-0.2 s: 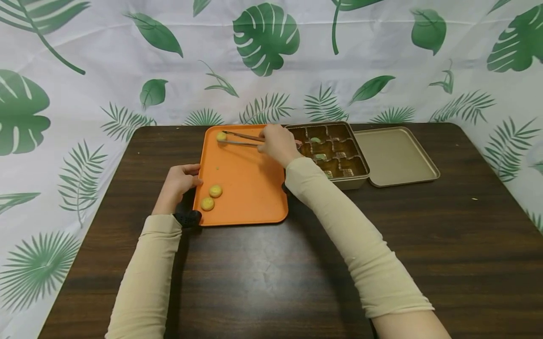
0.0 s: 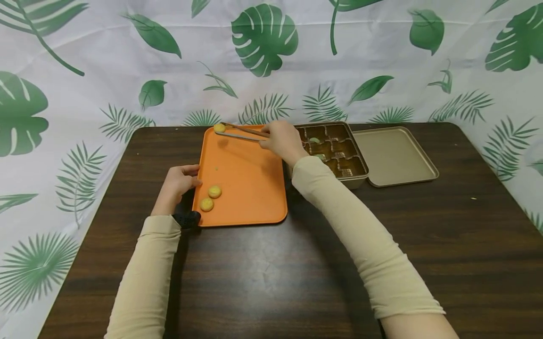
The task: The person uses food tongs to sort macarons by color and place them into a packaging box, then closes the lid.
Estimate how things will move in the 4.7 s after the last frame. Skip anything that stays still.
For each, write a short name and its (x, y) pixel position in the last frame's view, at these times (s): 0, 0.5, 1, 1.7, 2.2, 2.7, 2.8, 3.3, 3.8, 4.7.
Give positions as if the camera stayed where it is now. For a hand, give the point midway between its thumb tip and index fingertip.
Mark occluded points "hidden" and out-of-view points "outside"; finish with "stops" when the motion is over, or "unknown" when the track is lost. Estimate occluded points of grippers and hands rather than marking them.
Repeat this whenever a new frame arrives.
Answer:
metal food tongs: (260, 137) (281, 119) (335, 125) (378, 148) (381, 152) (379, 146) (375, 144) (332, 151) (280, 174) (262, 194)
yellow macaron: (219, 128) (234, 105) (291, 104) (336, 125) (340, 131) (335, 139) stops
right hand: (262, 139) (288, 124) (347, 128) (388, 149) (391, 155) (388, 149) (385, 148) (341, 154) (294, 176) (267, 195)

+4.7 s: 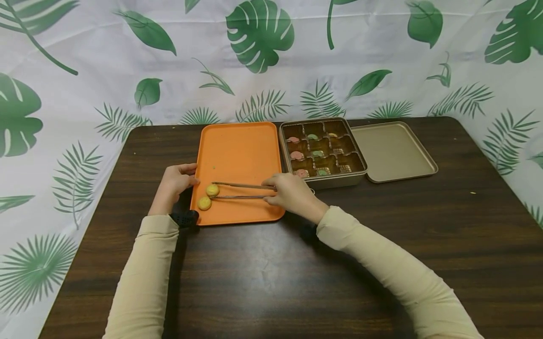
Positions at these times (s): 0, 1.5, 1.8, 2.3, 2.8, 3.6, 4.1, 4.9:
metal food tongs: (260, 192) (325, 155) (358, 155) (386, 164) (387, 166) (345, 163) (294, 183) (257, 202)
yellow macaron: (212, 190) (277, 138) (312, 135) (342, 142) (342, 144) (338, 150) stops
right hand: (265, 193) (338, 160) (371, 159) (398, 167) (398, 169) (358, 168) (306, 185) (265, 203)

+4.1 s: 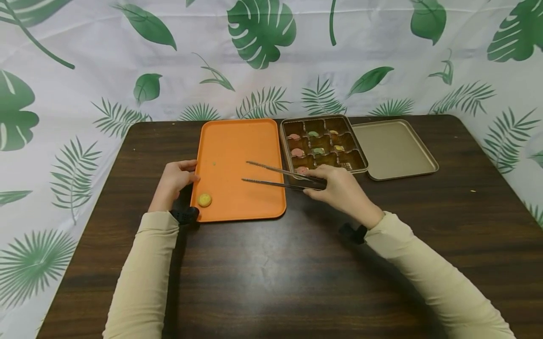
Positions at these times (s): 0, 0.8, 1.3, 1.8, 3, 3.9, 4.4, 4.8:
metal food tongs: (295, 181) (257, 199) (252, 200) (264, 196) (367, 164) (404, 178) stops
yellow macaron: (204, 200) (204, 200) (204, 200) (216, 193) (319, 145) (353, 155) (346, 167) (346, 167)
right hand: (307, 182) (266, 201) (258, 202) (271, 197) (381, 169) (417, 182) stops

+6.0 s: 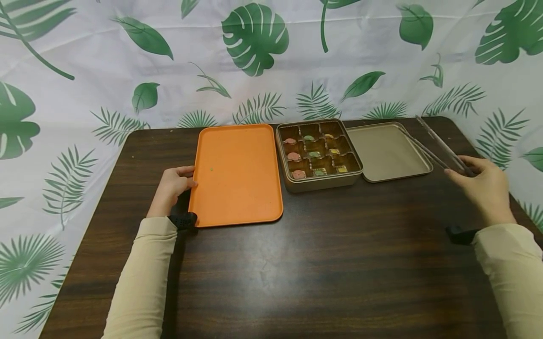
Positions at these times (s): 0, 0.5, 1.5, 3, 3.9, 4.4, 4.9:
metal food tongs: (445, 157) (464, 166) (464, 184) (468, 187) stops
square gold box lid: (388, 152) (388, 152) (388, 152) (388, 152) (409, 145) (424, 129) (363, 122)
right hand: (455, 162) (478, 171) (474, 183) (431, 172) (462, 153) (483, 140) (415, 128)

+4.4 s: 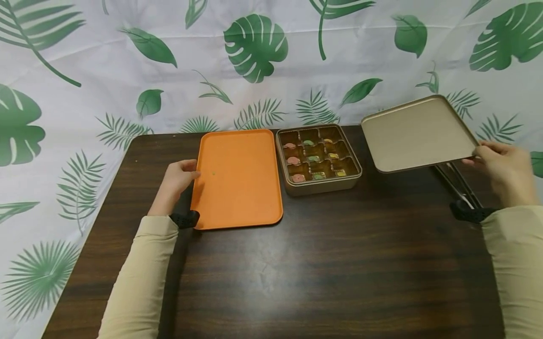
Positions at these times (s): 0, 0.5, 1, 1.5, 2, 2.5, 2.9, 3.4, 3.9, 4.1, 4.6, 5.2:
square gold box lid: (419, 134) (360, 127) (311, 135) (311, 130) (314, 122) (320, 145) (325, 145) (322, 145) (318, 151) stops
left hand: (202, 166) (249, 152) (271, 155) (272, 150) (269, 136) (276, 133) (292, 144) (303, 157) (300, 164) (299, 165) (299, 165) (295, 153)
right hand: (477, 144) (411, 132) (364, 144) (364, 142) (369, 135) (365, 133) (362, 131) (354, 129) (344, 137) (342, 139) (342, 139) (338, 138)

